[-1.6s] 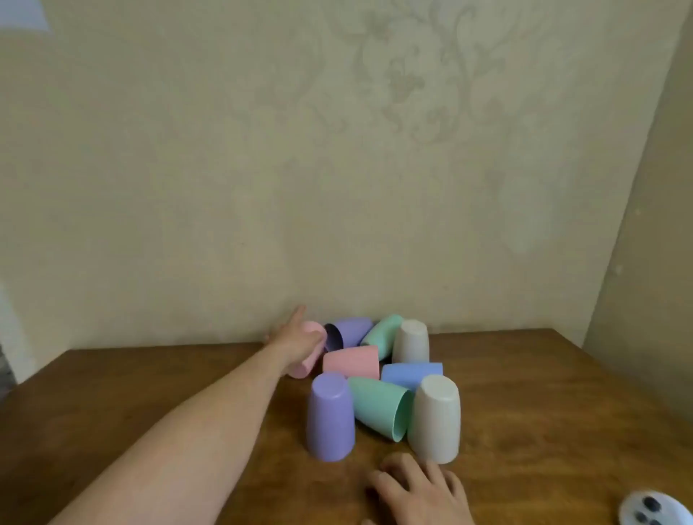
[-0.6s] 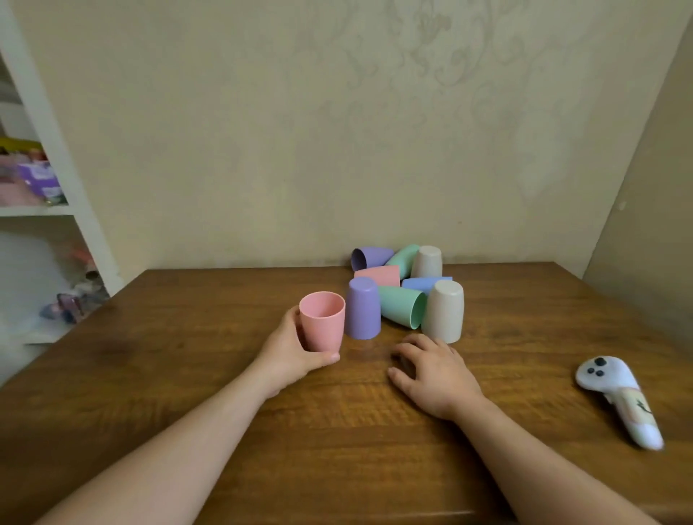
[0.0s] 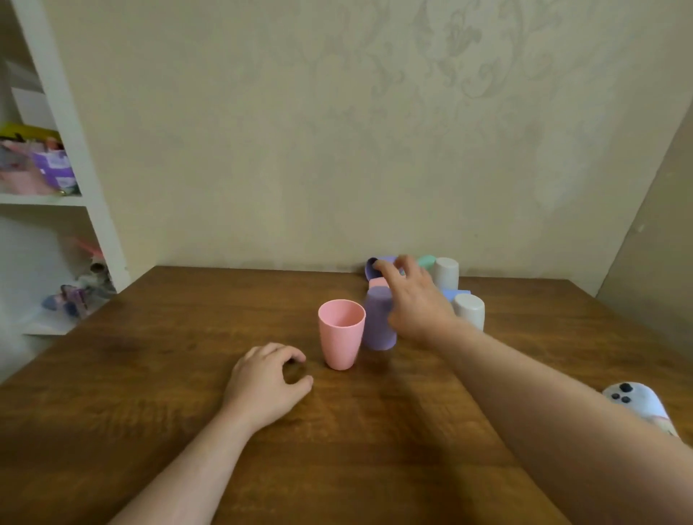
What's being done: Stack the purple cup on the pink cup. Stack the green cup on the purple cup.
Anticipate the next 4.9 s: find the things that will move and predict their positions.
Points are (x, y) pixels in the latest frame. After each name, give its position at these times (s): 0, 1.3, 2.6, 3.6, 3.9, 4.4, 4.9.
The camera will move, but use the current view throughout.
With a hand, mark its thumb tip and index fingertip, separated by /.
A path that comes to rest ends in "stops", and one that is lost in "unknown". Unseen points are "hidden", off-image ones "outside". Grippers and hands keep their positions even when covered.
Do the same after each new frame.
pink plastic cup: (341, 334) (344, 332) (348, 335) (362, 347) (356, 349) (368, 354) (373, 354)
purple plastic cup: (378, 318) (394, 265) (345, 310) (354, 305) (351, 306) (360, 305) (363, 314)
green plastic cup: (415, 320) (415, 320) (392, 333) (407, 331) (405, 332) (380, 238) (362, 285)
pink plastic cup: (378, 283) (378, 283) (378, 283) (378, 283) (378, 283) (378, 283) (387, 308)
left hand: (314, 368)/(308, 352) (369, 347)/(341, 313) (361, 307)/(327, 296) (376, 319)/(333, 267) (372, 321)/(349, 289) (388, 318)/(354, 286) (389, 322)/(359, 290)
right hand: (404, 314)/(381, 275) (383, 272)/(415, 238) (390, 349)/(414, 302) (392, 343)/(418, 304) (388, 345)/(417, 303) (364, 229)/(398, 206) (341, 310)/(372, 260)

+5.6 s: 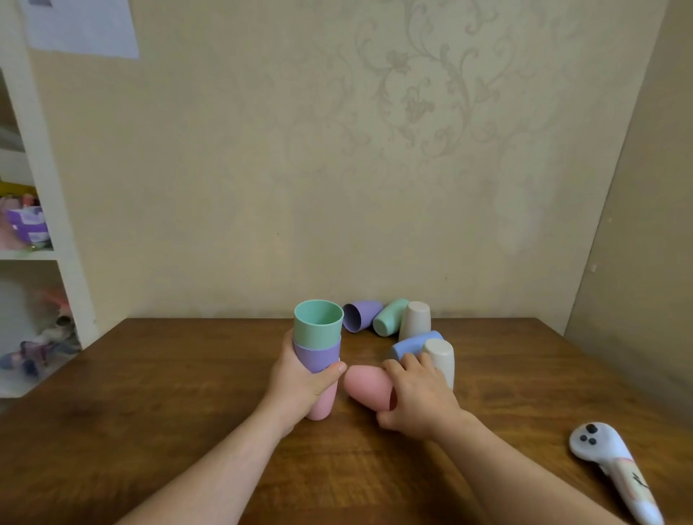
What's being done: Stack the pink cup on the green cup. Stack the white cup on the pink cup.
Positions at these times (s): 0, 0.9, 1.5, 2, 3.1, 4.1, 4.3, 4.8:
pink plastic cup: (323, 401) (351, 396) stops
purple plastic cup: (317, 358) (361, 363) stops
green plastic cup: (318, 328) (319, 328) (324, 329) (331, 338) (347, 333) (361, 339) stops
pink plastic cup: (370, 388) (364, 387) (379, 268) (344, 305) (350, 304) stops
white plastic cup: (439, 363) (439, 363) (439, 363) (439, 363) (408, 386) (453, 380) (451, 380) (406, 239)
left hand: (346, 367)/(307, 331) (347, 346)/(325, 321) (351, 344)/(330, 324) (359, 346)/(355, 326) (377, 346)/(350, 324) (377, 320)/(355, 302) (376, 320)/(355, 301) (375, 311)/(348, 293)
right hand: (378, 414)/(380, 367) (349, 399)/(368, 353) (360, 259)/(392, 235) (322, 314)/(355, 282) (400, 411)/(414, 372) (434, 393)/(465, 372) (431, 392)/(465, 371) (382, 241)/(426, 213)

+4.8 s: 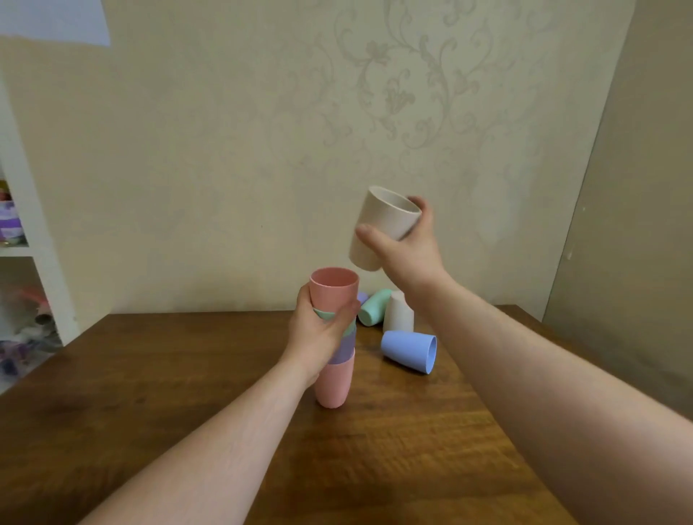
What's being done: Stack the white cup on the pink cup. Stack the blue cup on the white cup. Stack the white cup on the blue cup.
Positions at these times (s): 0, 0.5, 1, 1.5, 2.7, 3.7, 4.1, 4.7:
green plastic cup: (342, 326) (327, 317) (334, 322) (334, 321) (345, 324) (334, 315) (339, 292) (341, 290)
pink plastic cup: (334, 293) (324, 301) (335, 297) (335, 297) (333, 293) (339, 273) stops
white plastic cup: (381, 227) (337, 265) stops
blue plastic cup: (409, 351) (409, 351) (409, 351) (390, 354) (402, 297) (336, 233) (345, 221) (345, 221)
white plastic cup: (398, 313) (398, 313) (398, 313) (398, 313) (398, 313) (398, 313) (398, 313) (390, 293)
left hand: (357, 299)/(331, 283) (356, 307)/(333, 287) (360, 308)/(332, 288) (360, 310)/(333, 288) (360, 281)/(335, 267) (362, 312)/(334, 289) (363, 292)/(331, 266) (362, 294)/(335, 268)
right hand: (361, 231)/(404, 203) (310, 280)/(346, 248) (371, 365)/(383, 325) (384, 377)/(387, 341) (388, 282)/(417, 273) (321, 234)/(336, 219) (389, 287)/(394, 258) (392, 332)/(414, 310)

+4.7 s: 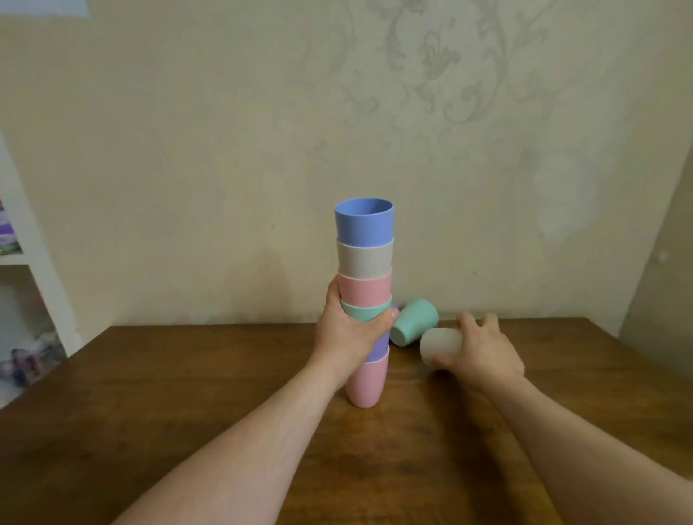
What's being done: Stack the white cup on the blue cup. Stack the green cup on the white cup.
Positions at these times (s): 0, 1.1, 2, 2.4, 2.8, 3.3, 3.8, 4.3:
green plastic cup: (365, 313) (375, 326) stops
pink plastic cup: (365, 290) (360, 312) (379, 314) (379, 314) (379, 314) (366, 291) (362, 291) (363, 299)
white plastic cup: (365, 260) (365, 260) (376, 275) (369, 270) (361, 266) (384, 258) stops
white plastic cup: (444, 347) (439, 395) (442, 366) (389, 119) (366, 190) stops
green plastic cup: (414, 323) (414, 323) (414, 323) (414, 323) (414, 323) (414, 323) (454, 350) (469, 369)
left hand: (392, 315)/(357, 280) (395, 311)/(340, 267) (387, 255)/(356, 233) (389, 250)/(356, 233) (395, 263)/(359, 239) (392, 275)/(358, 265) (387, 278)/(358, 269) (398, 282)/(362, 270)
right hand: (430, 360)/(458, 331) (402, 407)/(443, 369) (406, 372)/(449, 323) (355, 148)/(405, 92) (339, 219)/(378, 169) (447, 303)/(473, 290) (459, 326)/(467, 334) (436, 367)/(472, 329)

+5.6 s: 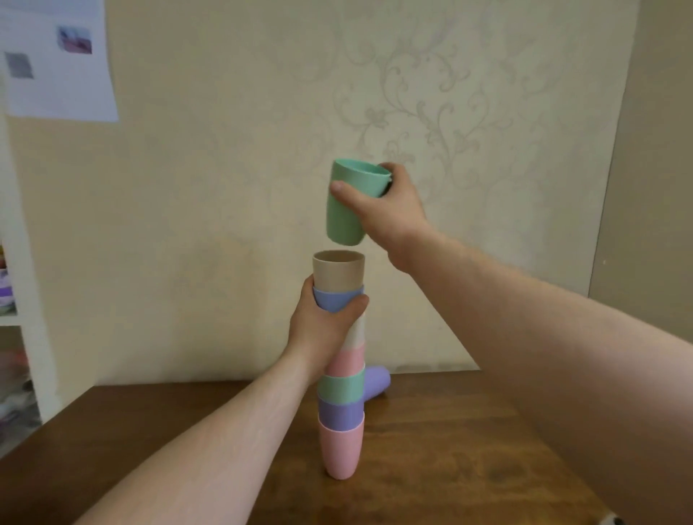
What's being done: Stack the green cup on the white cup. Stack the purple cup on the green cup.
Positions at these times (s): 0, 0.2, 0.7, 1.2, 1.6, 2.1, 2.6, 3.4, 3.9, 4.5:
pink plastic cup: (341, 451) (341, 451) (341, 451) (341, 451) (341, 451) (341, 451) (341, 451) (341, 451) (342, 431) (339, 387)
purple plastic cup: (341, 416) (341, 416) (341, 416) (341, 416) (341, 416) (341, 416) (341, 416) (341, 416) (344, 401) (339, 361)
green plastic cup: (341, 389) (341, 389) (341, 389) (341, 389) (341, 389) (341, 389) (341, 389) (341, 389) (344, 376) (339, 341)
pink plastic cup: (345, 362) (345, 362) (345, 362) (345, 362) (345, 362) (345, 362) (345, 362) (345, 362) (342, 351) (338, 322)
white plastic cup: (353, 333) (353, 333) (337, 327) (338, 321) (336, 325) (340, 326) (351, 330) (351, 330) (341, 324) (338, 300)
blue plastic cup: (338, 300) (336, 299) (342, 302) (342, 302) (342, 302) (342, 302) (342, 302) (337, 299) (343, 299) (338, 279)
white plastic cup: (339, 273) (339, 273) (339, 273) (339, 273) (339, 273) (339, 273) (338, 274) (334, 276) (341, 267) (337, 253)
green plastic cup: (354, 200) (335, 236) (338, 242) (338, 242) (338, 242) (338, 242) (338, 242) (338, 242) (341, 238) (338, 229)
purple plastic cup: (375, 382) (375, 382) (375, 382) (372, 378) (373, 381) (407, 407) (408, 197) (341, 208) (341, 203) (338, 199)
left hand: (363, 297)/(339, 281) (364, 296)/(336, 277) (361, 314)/(325, 280) (364, 315)/(332, 281) (362, 317)/(328, 282) (369, 315)/(332, 279) (361, 268)/(333, 260) (369, 287)/(335, 263) (344, 456)/(336, 404) (343, 415)/(331, 383)
right hand: (334, 185)/(370, 173) (310, 240)/(347, 212) (372, 228)/(364, 232) (358, 363)/(387, 335) (373, 405)/(379, 347) (392, 420)/(414, 402) (390, 195)/(431, 172) (318, 225)/(350, 204) (326, 437)/(342, 396) (326, 390)/(340, 363)

